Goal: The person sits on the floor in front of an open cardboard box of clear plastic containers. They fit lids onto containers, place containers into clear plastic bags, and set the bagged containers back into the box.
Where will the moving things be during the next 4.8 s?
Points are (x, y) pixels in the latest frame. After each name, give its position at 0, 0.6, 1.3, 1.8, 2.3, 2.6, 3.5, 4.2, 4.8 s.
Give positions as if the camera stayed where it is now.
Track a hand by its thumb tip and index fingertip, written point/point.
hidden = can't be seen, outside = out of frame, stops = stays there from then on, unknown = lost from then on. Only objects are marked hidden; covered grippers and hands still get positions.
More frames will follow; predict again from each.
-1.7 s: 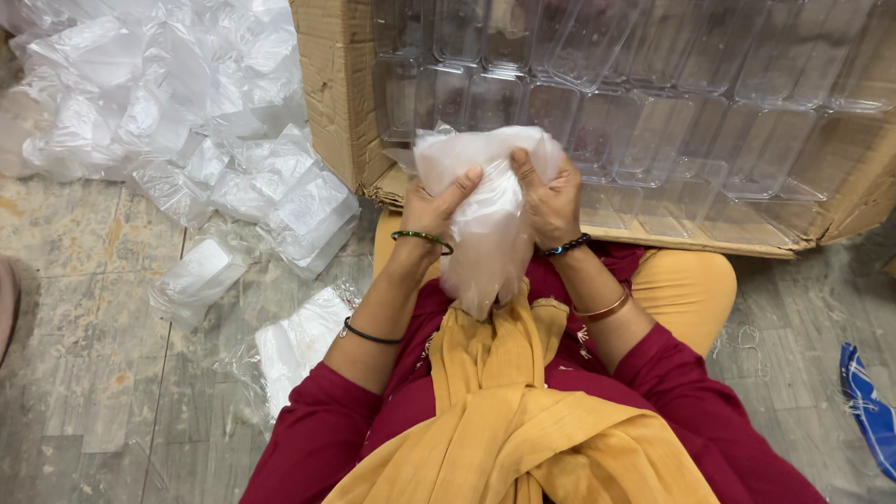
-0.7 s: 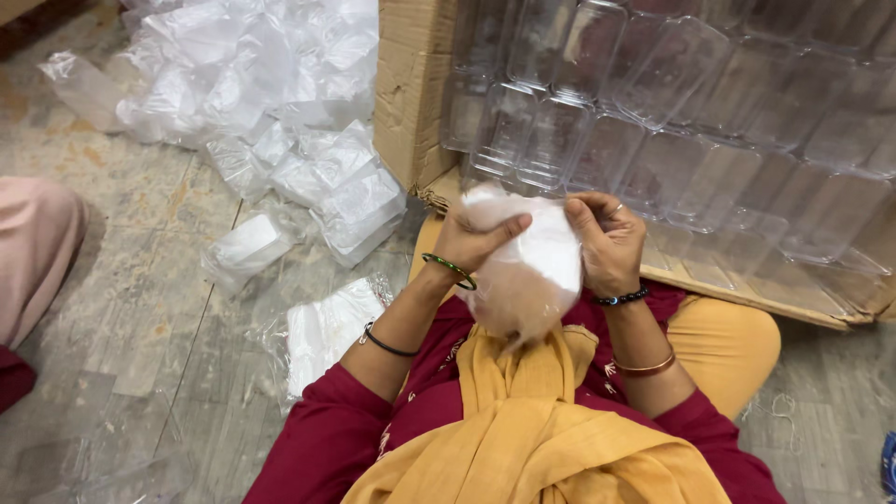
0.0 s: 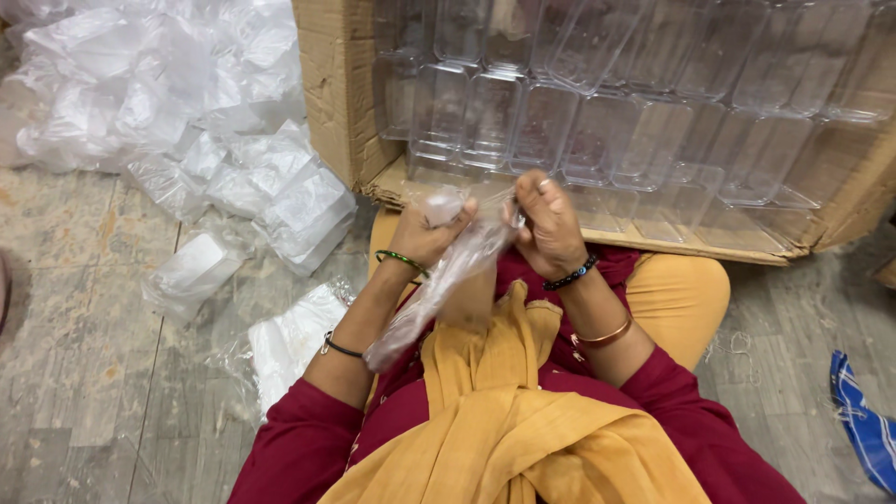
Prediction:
bunch of thin clear plastic bags: (455, 259) (526, 96) (400, 347) (395, 344) (395, 268) (442, 256) (453, 263) (419, 286) (413, 236)
clear plastic container with bag: hidden (609, 2) (406, 267) (320, 208) (259, 144) stops
left hand: (469, 208)/(459, 223) outside (399, 285)/(398, 287) (372, 255)/(378, 256) (347, 203)/(354, 185) (418, 194)/(420, 187) (440, 207)/(429, 224) (370, 202)/(388, 202) (399, 134)/(403, 140)
right hand: (527, 186)/(523, 193) outside/(640, 2) (438, 261)/(432, 273) (343, 223)/(361, 211) (392, 239)/(390, 195) (461, 221)/(466, 203) (484, 204)/(482, 204) (478, 194)/(467, 186) (456, 132)/(459, 144)

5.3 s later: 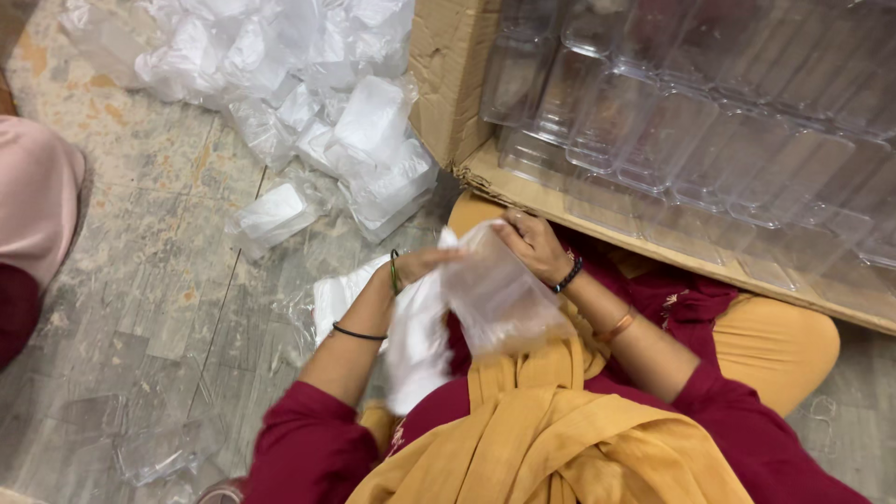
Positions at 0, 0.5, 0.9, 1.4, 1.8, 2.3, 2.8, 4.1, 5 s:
bunch of thin clear plastic bags: (417, 343) (401, 336) (395, 263) (469, 246) (528, 257) (530, 270) (525, 267) (519, 273) (461, 278)
clear plastic container with bag: (498, 291) (407, 244) (370, 156) (367, 131) stops
left hand: (469, 255)/(485, 258) (395, 239)/(416, 252) (360, 188)/(345, 215) (473, 197)/(466, 175) (532, 213)/(517, 207) (537, 216)/(530, 222) (533, 206)/(518, 226) (540, 214)/(533, 227) (474, 187)/(481, 196)
right hand: (497, 232)/(499, 236) (473, 241)/(477, 231) (485, 243)/(488, 227) (504, 194)/(505, 191) (579, 200)/(575, 203) (583, 202)/(575, 211) (582, 207)/(569, 198) (575, 221)/(566, 225) (527, 189)/(516, 200)

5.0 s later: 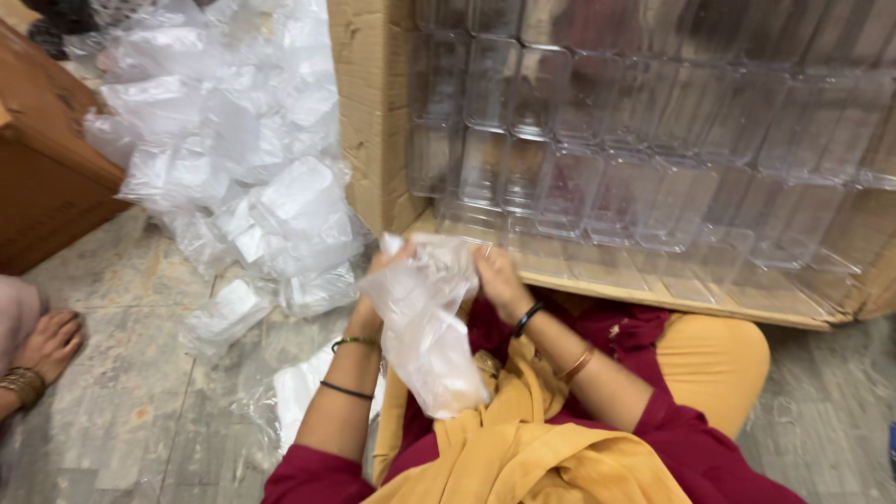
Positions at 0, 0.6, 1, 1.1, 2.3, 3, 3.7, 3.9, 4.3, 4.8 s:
bunch of thin clear plastic bags: (427, 343) (388, 411) (352, 345) (349, 336) (472, 339) (506, 269) (381, 447) (357, 382) (347, 303) (453, 344)
clear plastic container with bag: (437, 269) (444, 356) (313, 272) (321, 282) (321, 282) (321, 282) (321, 282) hidden hidden hidden
clear plastic container with bag: hidden hidden hidden hidden hidden (545, 195) (462, 354) (331, 291) (326, 277) (326, 277)
left hand: (425, 253)/(434, 260) (419, 355)/(441, 359) (310, 265)/(316, 283) (315, 259)/(304, 280) (488, 274)/(488, 282) (505, 179)/(514, 182) (408, 342)/(433, 333) (324, 294)/(338, 290) (338, 257)/(329, 253) (465, 268)/(461, 261)
right hand: (473, 247)/(465, 259) (434, 286)/(441, 294) (447, 288)/(459, 287) (448, 288)/(459, 283) (526, 262)/(521, 271) (577, 190)/(571, 210) (440, 294)/(449, 295) (443, 292)/(448, 287) (444, 282)/(446, 268) (500, 274)/(495, 263)

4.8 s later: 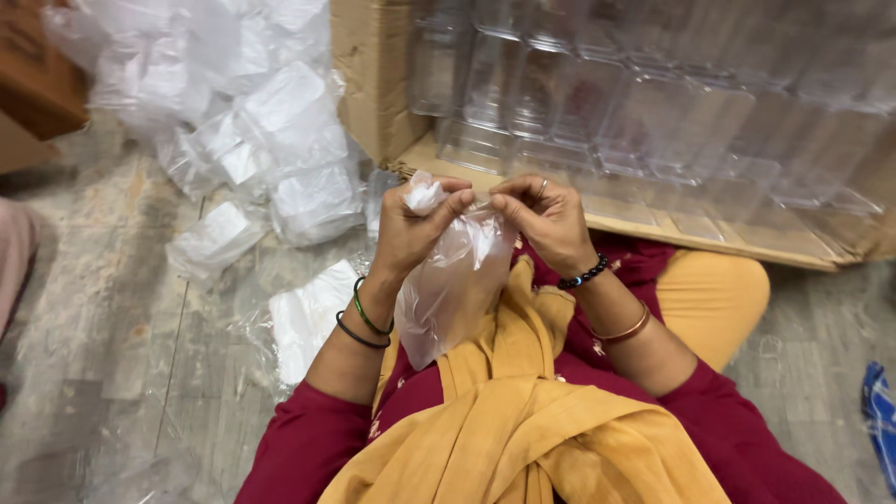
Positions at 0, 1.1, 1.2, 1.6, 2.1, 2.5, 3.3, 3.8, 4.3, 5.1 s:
bunch of thin clear plastic bags: (451, 273) (489, 272) (485, 269) (516, 228) (487, 240) (406, 318) (330, 251) (434, 205) (508, 238) (519, 259)
clear plastic container with bag: hidden (527, 171) (527, 171) (538, 146) (503, 160) (423, 248) (311, 179) stops
left hand: (466, 195)/(463, 188) (502, 208)/(486, 189) (506, 201)/(495, 191) (500, 132)/(501, 130) (468, 134)/(478, 138) (403, 230)/(413, 233) (293, 162)/(284, 183) (371, 152)/(400, 122) (507, 172)/(505, 158) (526, 194)/(517, 206)
right hand: (503, 204)/(497, 192) (547, 158)/(548, 149) (543, 152)/(545, 140) (563, 126)/(561, 134) (533, 149)/(532, 165) (451, 236)/(461, 243) (440, 226)/(446, 215) (452, 216)/(469, 197) (537, 178)/(528, 169) (576, 197)/(572, 194)

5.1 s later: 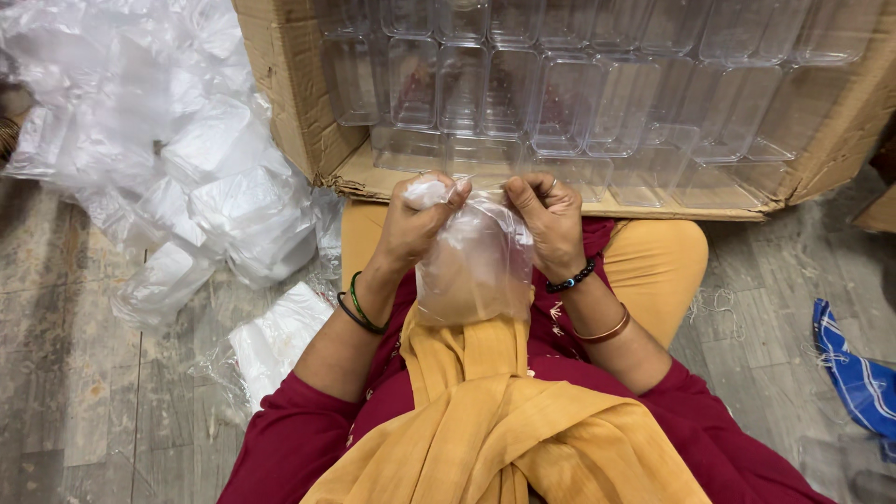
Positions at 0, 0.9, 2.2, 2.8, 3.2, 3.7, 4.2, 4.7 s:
bunch of thin clear plastic bags: (472, 255) (471, 257) (392, 311) (326, 295) (262, 207) (416, 249) (444, 254) (426, 302)
clear plastic container with bag: hidden hidden (381, 245) (305, 163) (208, 95) stops
left hand: (467, 190)/(461, 203) (469, 205)/(481, 209) (367, 228)/(374, 230) (271, 184)/(289, 174) (232, 121)/(210, 130) (398, 181)/(392, 168) (443, 188)/(439, 189) (445, 246)/(456, 255)
right hand: (516, 186)/(513, 183) (527, 186)/(519, 194) (417, 222)/(415, 236) (394, 237)/(399, 232) (426, 216)/(431, 209) (428, 181)/(438, 178) (484, 188)/(479, 183) (519, 241)/(516, 239)

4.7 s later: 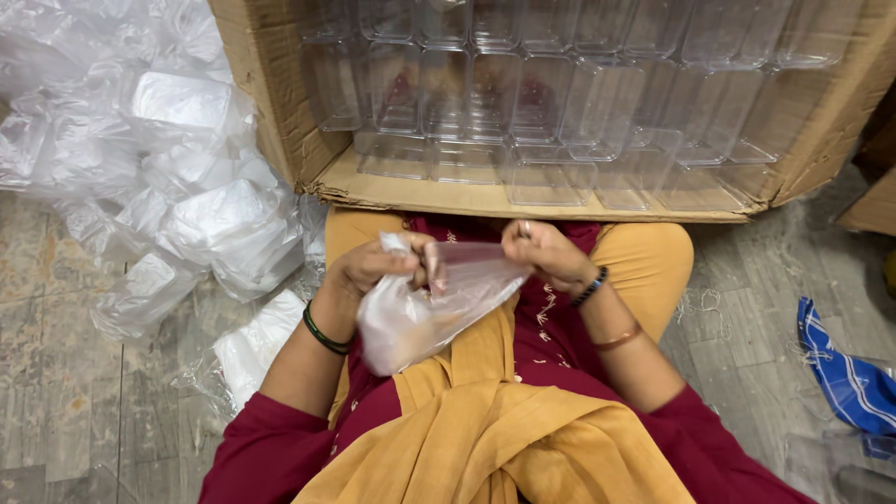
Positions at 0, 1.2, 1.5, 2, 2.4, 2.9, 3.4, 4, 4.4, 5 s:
bunch of thin clear plastic bags: (413, 308) (407, 289) (365, 337) (260, 362) (352, 256) (427, 224) (444, 256) (438, 280) (435, 281) (439, 233)
clear plastic container with bag: hidden (427, 216) (455, 289) (282, 316) (276, 318) (262, 322) stops
clear plastic container with bag: (546, 178) (546, 178) (546, 178) (534, 173) (500, 145) (474, 155) stops
left hand: (430, 252)/(442, 260) (416, 192)/(428, 197) (361, 289)/(385, 281) (250, 306)/(226, 314) (293, 185)/(310, 176) (422, 135)/(419, 121) (447, 191)/(426, 204) (453, 203)/(452, 211) (448, 202)/(446, 204) (454, 135)/(457, 133)
right hand: (506, 245)/(504, 243) (468, 174)/(453, 165) (429, 228)/(429, 228) (539, 204)/(549, 146) (498, 170)/(530, 134) (419, 251)/(457, 154) (484, 177)/(481, 170) (496, 180)/(494, 184) (497, 189)/(495, 194) (518, 144)/(519, 144)

